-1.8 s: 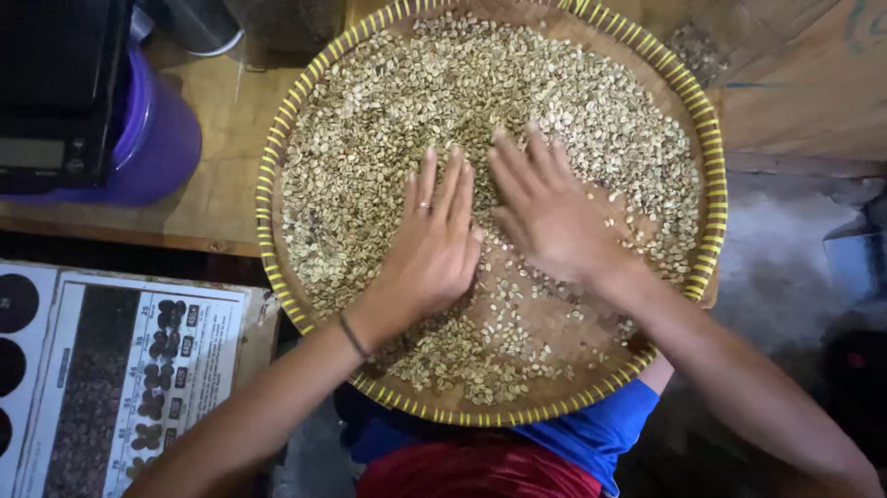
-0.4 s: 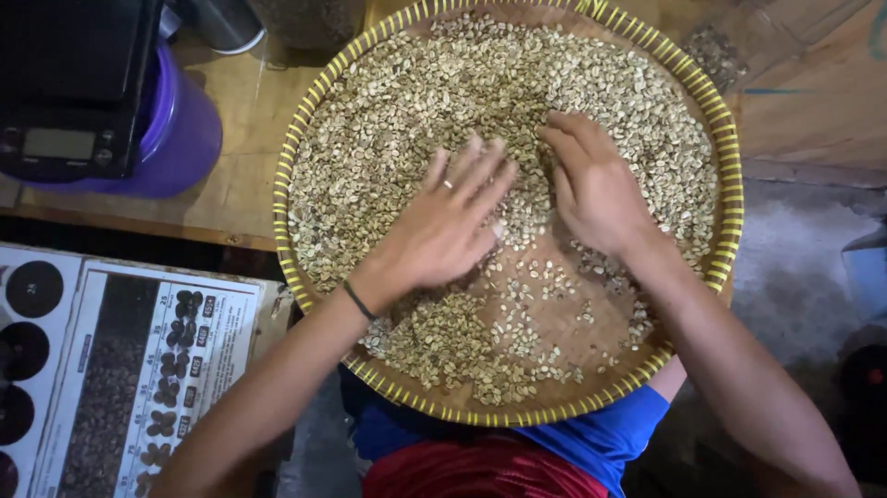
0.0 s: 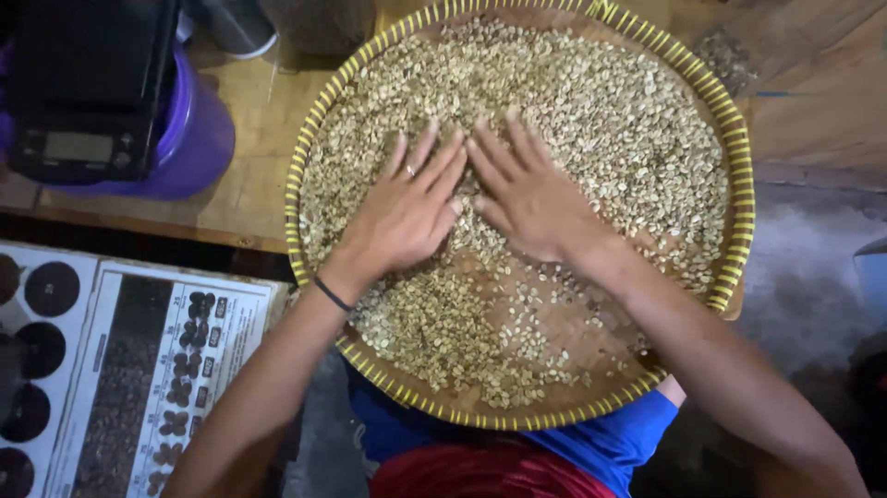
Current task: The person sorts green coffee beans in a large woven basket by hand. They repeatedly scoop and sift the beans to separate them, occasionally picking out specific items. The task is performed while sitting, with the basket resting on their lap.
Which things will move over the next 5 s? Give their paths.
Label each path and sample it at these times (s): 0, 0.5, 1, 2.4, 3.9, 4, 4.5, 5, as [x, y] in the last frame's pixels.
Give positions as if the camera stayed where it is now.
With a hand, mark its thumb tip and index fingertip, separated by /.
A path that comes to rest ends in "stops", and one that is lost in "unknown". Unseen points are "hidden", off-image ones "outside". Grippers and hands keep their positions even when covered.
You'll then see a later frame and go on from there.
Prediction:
left hand: [461, 205]/[465, 153] [469, 206]/[467, 151] [483, 247]/[470, 158] [462, 215]/[463, 211] [478, 202]/[482, 197] [474, 200]/[476, 195] [434, 153]/[444, 165] [463, 188]/[472, 184]
right hand: [469, 205]/[468, 144] [527, 216]/[533, 153] [491, 246]/[496, 180] [522, 184]/[520, 166] [547, 172]/[539, 159] [542, 174]/[527, 175] [481, 204]/[473, 196] [515, 169]/[501, 174]

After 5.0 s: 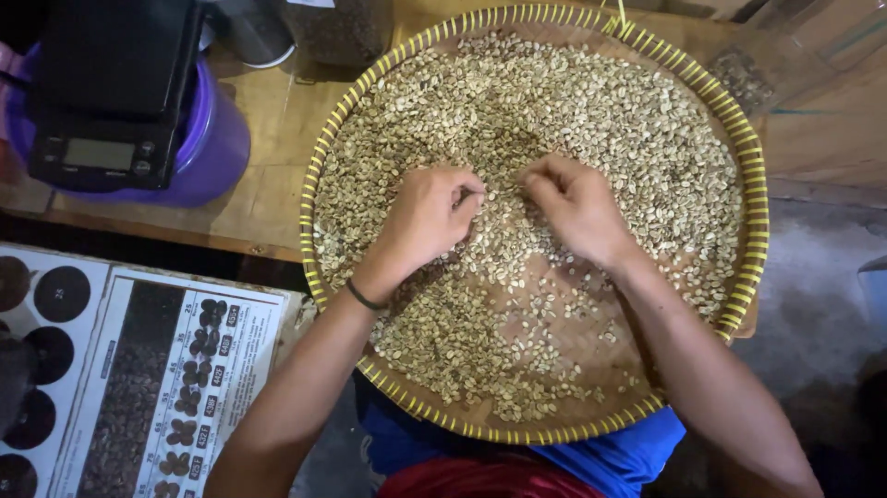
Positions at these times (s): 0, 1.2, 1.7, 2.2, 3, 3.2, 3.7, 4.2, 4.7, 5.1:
left hand: [476, 203]/[485, 199] [481, 199]/[492, 192] [471, 175]/[479, 174] [473, 173]/[487, 182] [496, 211]/[497, 211] [497, 197]/[493, 199] [494, 194]/[502, 206] [464, 175]/[475, 176] [458, 192]/[472, 182] [471, 201]/[480, 193]
right hand: [529, 186]/[515, 190] [540, 178]/[533, 183] [528, 196]/[512, 189] [538, 215]/[526, 201] [549, 188]/[542, 183] [568, 177]/[562, 181] [545, 229]/[535, 225] [534, 234]/[531, 230] [554, 195]/[552, 189] [570, 181]/[550, 175]

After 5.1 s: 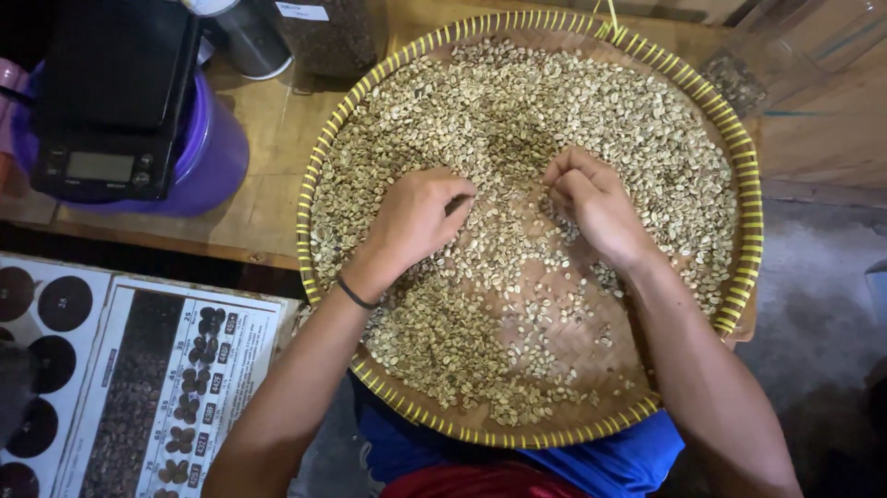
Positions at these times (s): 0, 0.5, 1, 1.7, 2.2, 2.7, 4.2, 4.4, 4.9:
left hand: [465, 207]/[474, 199] [470, 209]/[472, 209] [455, 171]/[463, 180] [491, 186]/[495, 180] [488, 185]/[494, 181] [481, 169]/[487, 179] [543, 235]/[546, 233] [536, 208]/[534, 207] [558, 235]/[567, 230]
right hand: [562, 187]/[542, 181] [544, 200]/[530, 185] [524, 219]/[530, 214] [535, 198]/[540, 192] [569, 173]/[569, 169] [582, 214]/[568, 206] [572, 225]/[571, 219] [570, 219]/[563, 215] [606, 188]/[584, 184]

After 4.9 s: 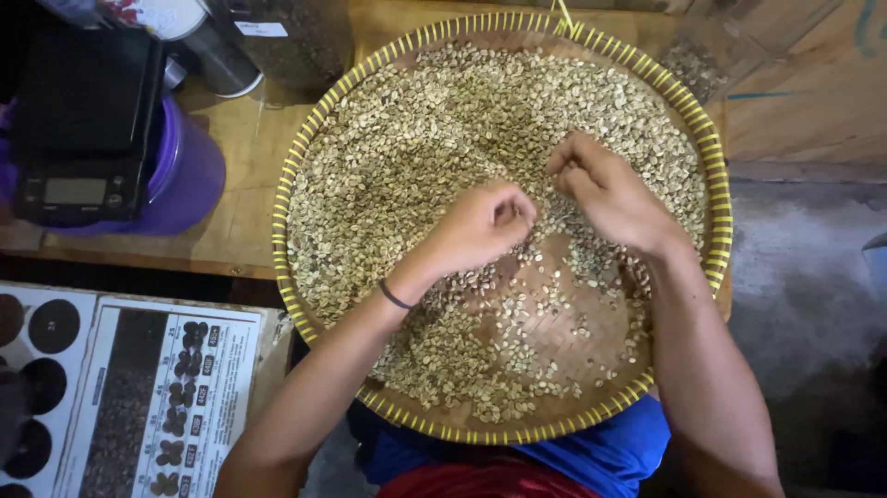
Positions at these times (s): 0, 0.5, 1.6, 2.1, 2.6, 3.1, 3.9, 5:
left hand: [524, 228]/[533, 223] [541, 243]/[536, 236] [508, 243]/[514, 236] [497, 247]/[505, 243] [501, 247]/[504, 244] [473, 191]/[485, 204] [463, 270]/[464, 262] [461, 263]/[467, 258]
right hand: [566, 180]/[547, 177] [569, 221]/[560, 214] [565, 221]/[554, 210] [538, 236]/[527, 224] [538, 243]/[545, 238] [571, 216]/[565, 209] [528, 278]/[534, 267] [503, 244]/[492, 231]

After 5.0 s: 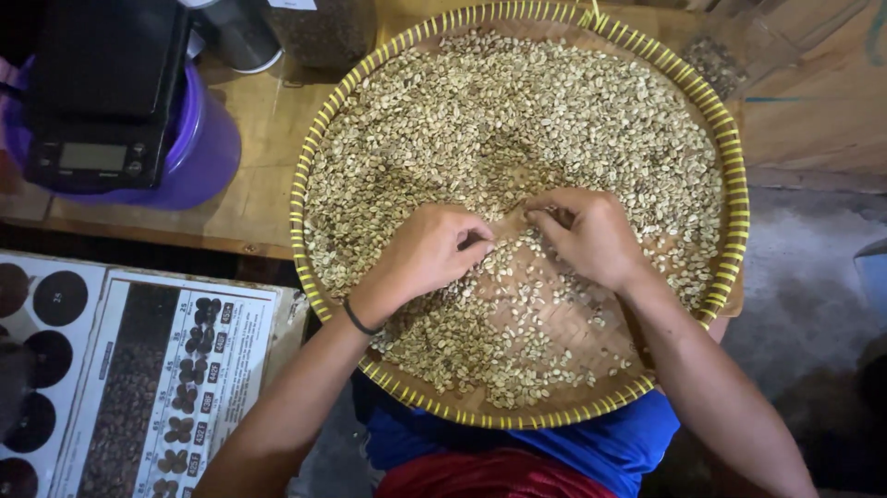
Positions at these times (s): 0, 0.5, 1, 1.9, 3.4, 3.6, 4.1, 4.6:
left hand: [484, 248]/[490, 244] [489, 255]/[490, 251] [453, 192]/[460, 197] [450, 192]/[456, 201] [571, 217]/[559, 196] [624, 268]/[591, 197] [566, 207]/[556, 151] [593, 231]/[586, 170]
right hand: [528, 230]/[518, 216] [534, 236]/[522, 224] [521, 237]/[518, 237] [485, 274]/[474, 264] [529, 218]/[512, 220] [526, 210]/[515, 209] [591, 202]/[615, 236] [783, 10]/outside

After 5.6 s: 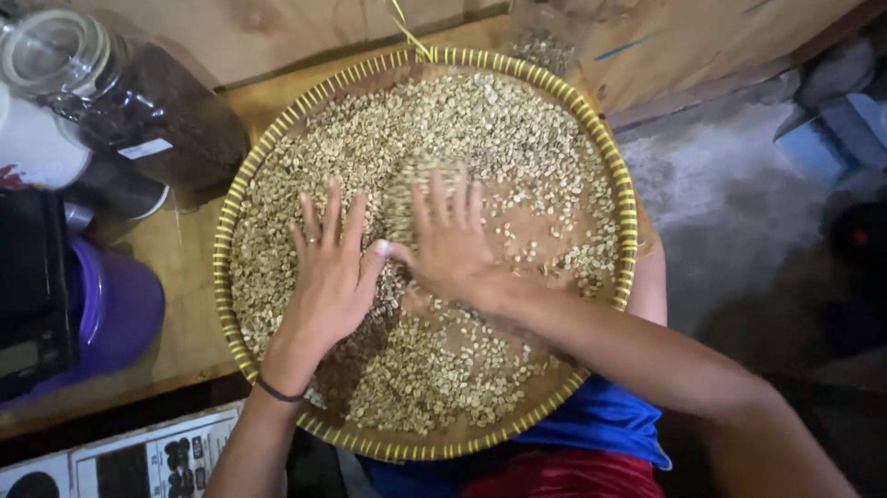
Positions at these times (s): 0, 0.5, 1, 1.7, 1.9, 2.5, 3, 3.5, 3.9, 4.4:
left hand: [383, 237]/[362, 192] [391, 253]/[389, 210] [428, 230]/[433, 222] [439, 230]/[434, 224] [440, 230]/[434, 229] [413, 215]/[417, 215] [387, 218]/[393, 213] [432, 284]/[436, 276] [442, 277]/[444, 272] [445, 267]/[444, 268]
right hand: [376, 250]/[412, 183] [372, 343]/[373, 274] [482, 226]/[469, 216] [468, 215]/[472, 206] [462, 214]/[464, 203] [448, 265]/[440, 261] [443, 250]/[435, 243] [447, 257]/[437, 243] [460, 230]/[459, 224] [484, 221]/[474, 222]

